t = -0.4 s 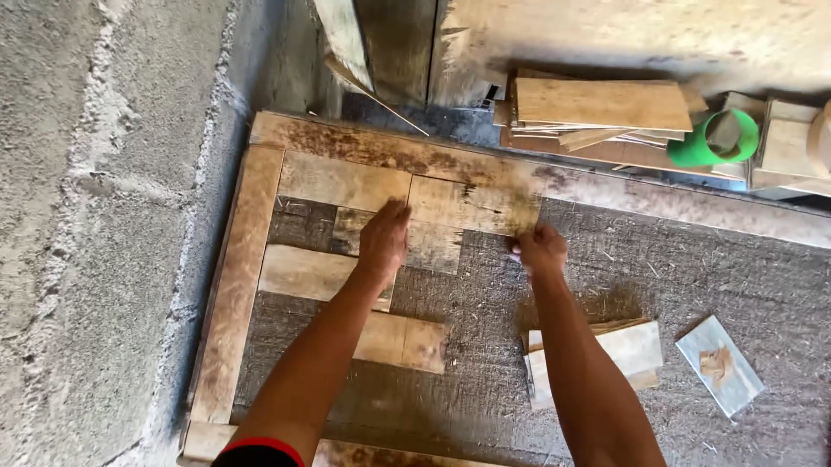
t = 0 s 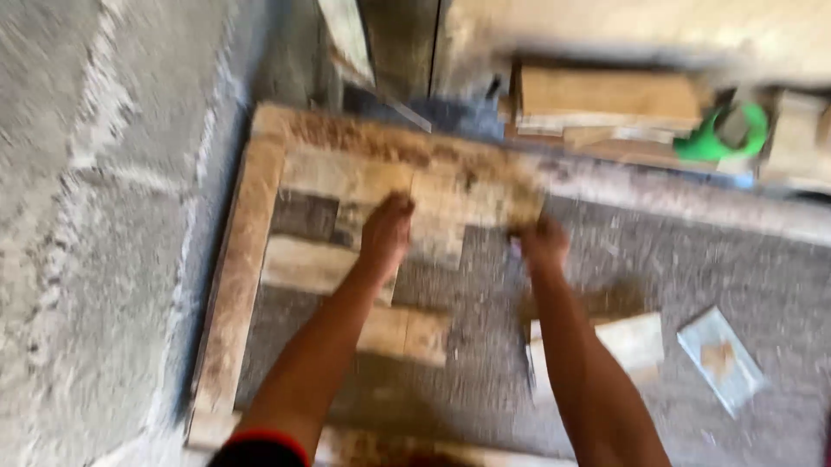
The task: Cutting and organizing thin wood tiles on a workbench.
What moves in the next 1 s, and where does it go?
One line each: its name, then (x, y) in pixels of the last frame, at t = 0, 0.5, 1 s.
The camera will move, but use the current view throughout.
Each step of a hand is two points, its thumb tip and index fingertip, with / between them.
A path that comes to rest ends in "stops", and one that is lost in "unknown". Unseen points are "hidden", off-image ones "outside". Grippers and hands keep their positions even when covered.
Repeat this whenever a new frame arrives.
right hand: (522, 223)/(526, 222) (509, 236)/(528, 214) (509, 235)/(531, 215)

